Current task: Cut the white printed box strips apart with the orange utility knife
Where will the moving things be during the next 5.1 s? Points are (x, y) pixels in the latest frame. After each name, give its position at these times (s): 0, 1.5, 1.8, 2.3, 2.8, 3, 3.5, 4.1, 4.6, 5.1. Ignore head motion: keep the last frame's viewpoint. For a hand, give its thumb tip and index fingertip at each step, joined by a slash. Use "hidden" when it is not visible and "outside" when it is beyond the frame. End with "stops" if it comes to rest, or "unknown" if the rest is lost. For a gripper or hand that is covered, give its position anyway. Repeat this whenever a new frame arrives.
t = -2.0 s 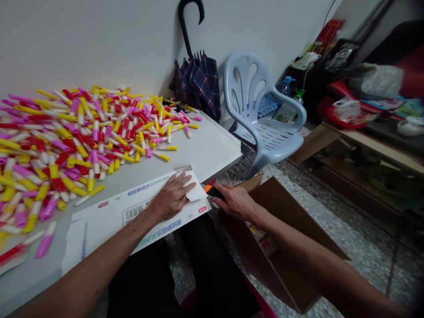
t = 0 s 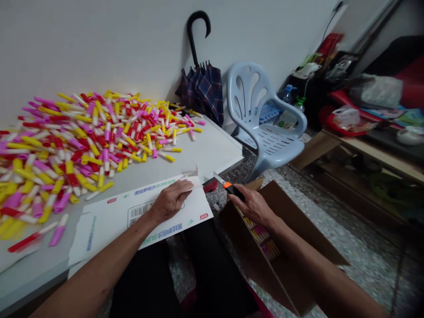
orange and black utility knife: (229, 186) (218, 192) (213, 188) (213, 185) (216, 188) (210, 185) (239, 179) (236, 181) (231, 162) (217, 187)
white printed cardboard sheet: (140, 216) (146, 220) (145, 222) (145, 224) (145, 223) (146, 223) (144, 224) (143, 229) stops
small white cardboard flap: (190, 180) (212, 154) stops
left hand: (187, 193)/(193, 186) (193, 177)/(198, 175) (194, 180)/(199, 176) (192, 182)/(198, 178) (190, 179)/(195, 175) (192, 180)/(197, 178) (189, 179)/(193, 178) (190, 179)/(194, 175) (184, 192)/(185, 180) (69, 281)/(69, 286)
right hand: (230, 195)/(230, 187) (222, 201)/(221, 191) (218, 196)/(217, 188) (217, 192)/(217, 185) (221, 197)/(219, 189) (214, 193)/(215, 187) (237, 186)/(238, 183) (226, 182)/(227, 188) (214, 169)/(220, 168) (209, 194)/(214, 196)

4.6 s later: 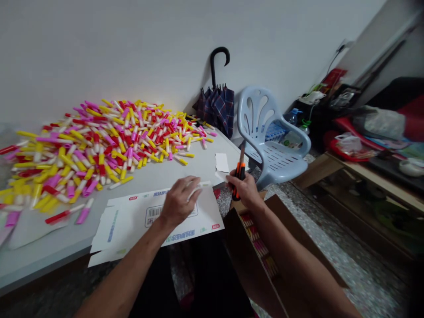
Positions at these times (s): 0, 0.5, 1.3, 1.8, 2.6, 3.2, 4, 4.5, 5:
orange and black utility knife: (240, 170) (225, 190) (228, 184) (223, 187) (216, 192) (182, 206) (186, 213) (181, 192) (179, 185)
white printed cardboard sheet: (159, 217) (159, 217) (162, 210) (157, 218) (147, 204) (146, 206) (137, 211) (135, 207) (135, 204)
left hand: (198, 190)/(201, 179) (92, 254)/(88, 261) (99, 253)/(107, 243) (91, 256)/(97, 242) (97, 251)/(102, 244) (76, 263)/(102, 241) (126, 243)/(132, 234) (129, 229)/(131, 236) (125, 231)/(140, 217)
right hand: (225, 174)/(230, 174) (218, 196)/(220, 199) (216, 196)/(220, 193) (210, 198)/(221, 196) (209, 196)/(208, 191) (182, 207)/(179, 203) (192, 210)/(183, 209) (180, 201)/(183, 199) (178, 197)/(182, 192)

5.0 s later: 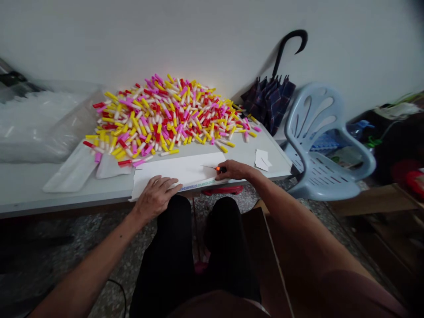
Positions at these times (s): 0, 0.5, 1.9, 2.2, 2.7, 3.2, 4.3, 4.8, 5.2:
orange and black utility knife: (219, 169) (222, 167) (254, 176) (269, 196) (255, 196) (250, 192) (242, 188) (237, 186) (234, 187)
white printed cardboard sheet: (180, 174) (179, 174) (181, 175) (183, 172) (184, 173) (187, 168) (185, 168) stops
left hand: (171, 192)/(183, 185) (188, 198)/(193, 183) (203, 186)/(206, 177) (199, 185)/(202, 182) (227, 180)/(222, 180) (228, 179)/(229, 171) (227, 177)/(231, 173) stops
right hand: (216, 179)/(220, 176) (219, 173)/(223, 171) (243, 176)/(243, 176) (261, 190)/(260, 194) (251, 187)/(252, 195) (243, 184)/(249, 194) (242, 184)/(245, 191) (237, 181)/(240, 194) (234, 183)/(238, 195)

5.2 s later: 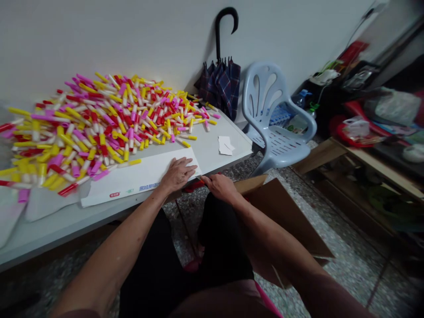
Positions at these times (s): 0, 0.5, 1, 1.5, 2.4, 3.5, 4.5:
orange and black utility knife: (203, 180) (207, 183) (203, 180) (201, 181) (197, 190) (192, 189) (187, 191)
left hand: (194, 172)/(198, 168) (182, 178)/(186, 169) (177, 179)/(179, 169) stops
right hand: (201, 177)/(210, 187) (202, 186)/(210, 184) (204, 186)/(205, 181) (202, 189)/(202, 184) (196, 196)/(197, 188) (192, 196)/(192, 187) (187, 197)/(189, 190)

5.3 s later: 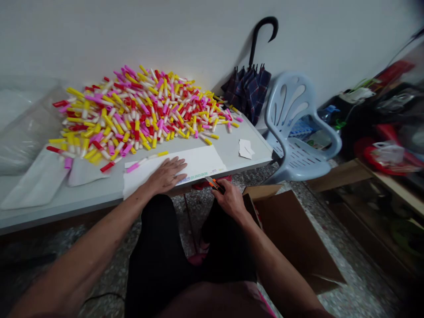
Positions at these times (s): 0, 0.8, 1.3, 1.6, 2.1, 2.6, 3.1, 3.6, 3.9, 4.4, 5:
orange and black utility knife: (215, 185) (217, 185) (213, 187) (210, 192) (223, 181) (222, 181) (216, 182) (213, 183) (210, 186) (207, 187) (204, 184)
white printed cardboard sheet: (174, 170) (185, 169) (184, 169) (184, 169) (200, 162) (200, 163) (198, 162) (199, 162) (199, 161) stops
left hand: (185, 175)/(187, 164) (197, 173)/(197, 163) (197, 173)/(197, 163) (197, 173)/(198, 163) (210, 168)/(209, 160) (194, 174)/(196, 164) (193, 174)/(196, 164) (193, 174)/(196, 164) (194, 173)/(195, 164) (194, 172)/(195, 163) (180, 175)/(184, 165)
right hand: (214, 190)/(215, 184) (217, 191)/(218, 185) (213, 193)/(214, 186) (210, 197)/(211, 191) (220, 187)/(221, 181) (220, 186)/(221, 181) (216, 187)/(217, 181) (212, 189)/(212, 183) (210, 194)/(211, 187) (207, 195)/(208, 188) (204, 190)/(205, 185)

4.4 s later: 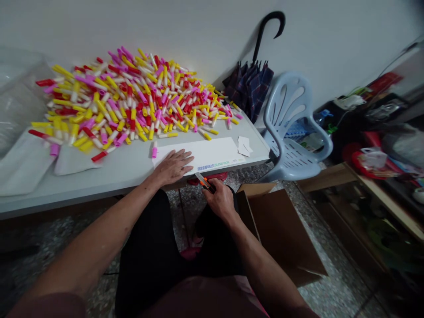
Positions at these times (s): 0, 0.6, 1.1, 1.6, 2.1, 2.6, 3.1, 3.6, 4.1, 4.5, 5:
orange and black utility knife: (205, 183) (202, 180) (197, 183) (191, 184) (185, 185) (195, 197) (205, 190) (201, 188) (233, 190) (248, 183) (275, 151)
long narrow printed cardboard strip: hidden hidden hidden hidden hidden (205, 169) (201, 169) (200, 163) (168, 144) (245, 172) (265, 155)
left hand: (192, 168)/(193, 159) (178, 170)/(182, 160) (177, 169)/(181, 160) (178, 169)/(181, 160) (177, 169)/(181, 160) (177, 167)/(181, 162) (168, 181)/(168, 176) (166, 172)/(162, 176) (134, 175)/(132, 174) (210, 203)/(210, 204) (187, 178)/(186, 164)
right hand: (204, 191)/(206, 184) (202, 186)/(203, 180) (197, 190)/(198, 184) (191, 192)/(192, 186) (186, 191)/(187, 185) (195, 205)/(196, 197) (204, 197)/(206, 190) (200, 195)/(202, 189) (223, 188)/(220, 189) (235, 179)/(233, 182) (262, 152)/(265, 151)

